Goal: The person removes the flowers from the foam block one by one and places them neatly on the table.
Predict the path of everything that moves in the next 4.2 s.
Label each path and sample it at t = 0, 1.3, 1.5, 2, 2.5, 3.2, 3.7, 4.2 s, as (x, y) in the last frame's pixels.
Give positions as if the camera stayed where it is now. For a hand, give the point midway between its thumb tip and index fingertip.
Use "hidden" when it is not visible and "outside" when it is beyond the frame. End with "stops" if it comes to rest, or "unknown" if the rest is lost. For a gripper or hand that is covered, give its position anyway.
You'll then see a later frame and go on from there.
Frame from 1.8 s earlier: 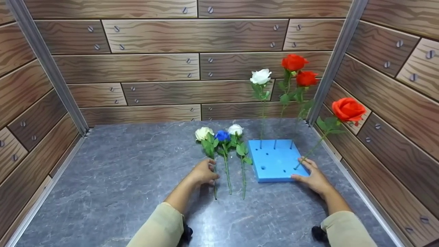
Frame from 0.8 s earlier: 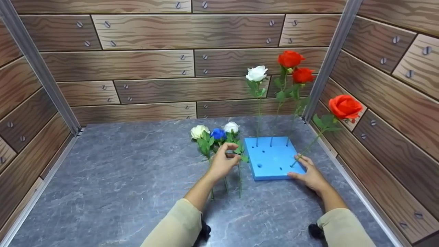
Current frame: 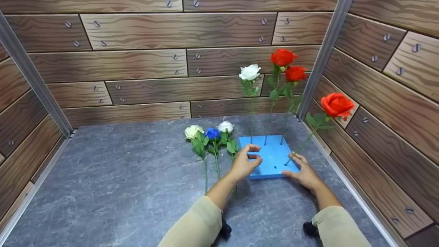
red rose with long stem: (318, 128) (318, 128) (318, 128) (318, 128) (317, 131) (298, 129) (279, 120) (274, 115)
left hand: (267, 156) (294, 159) (294, 159) (297, 161) (298, 162) (294, 159) (291, 155) (287, 153)

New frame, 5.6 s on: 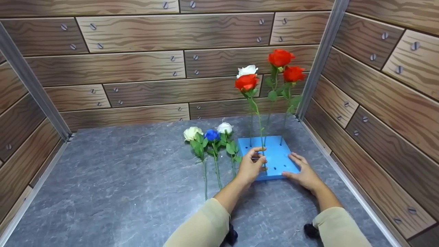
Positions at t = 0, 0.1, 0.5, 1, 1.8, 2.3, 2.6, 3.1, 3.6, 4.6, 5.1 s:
red rose with long stem: (259, 117) (258, 117) (255, 117) (248, 117) (230, 122) (224, 129) (218, 132) (207, 135) (195, 140) (182, 159) (182, 161)
left hand: (271, 155) (270, 155) (266, 156) (260, 156) (243, 158) (235, 163) (229, 165) (218, 167) (207, 169) (191, 180) (191, 185)

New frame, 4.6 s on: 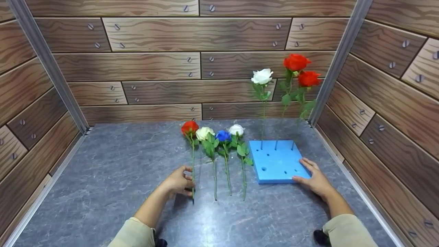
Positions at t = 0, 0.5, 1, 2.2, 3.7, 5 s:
left hand: (202, 179) (201, 183) (200, 185) (218, 173) (261, 155) (271, 146)

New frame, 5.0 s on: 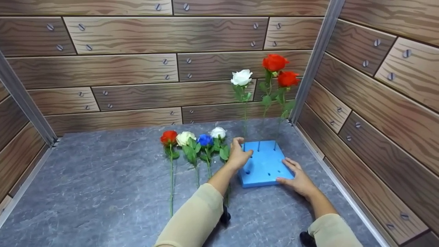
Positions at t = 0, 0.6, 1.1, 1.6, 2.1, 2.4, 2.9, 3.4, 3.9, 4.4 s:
white rose with long stem: (245, 106) (245, 106) (245, 106) (247, 107) (248, 115) (251, 118) (250, 118) (256, 121) (242, 105) (240, 109)

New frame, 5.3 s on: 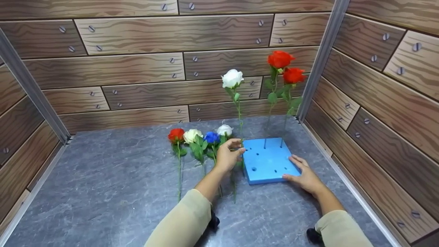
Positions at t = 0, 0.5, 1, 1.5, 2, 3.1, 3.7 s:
white rose with long stem: (239, 115) (235, 117) (230, 120) (224, 123) (219, 125) (201, 128) (192, 132)
left hand: (250, 148) (245, 147) (240, 149) (235, 152) (229, 154) (211, 157) (203, 159)

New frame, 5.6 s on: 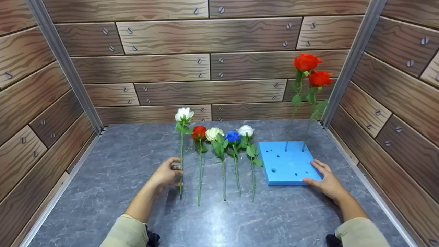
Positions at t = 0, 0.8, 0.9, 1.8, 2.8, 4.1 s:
white rose with long stem: (182, 147) (180, 158) (180, 158) (182, 155) stops
left hand: (190, 170) (186, 178) (186, 179) (188, 178) (201, 161) (238, 148)

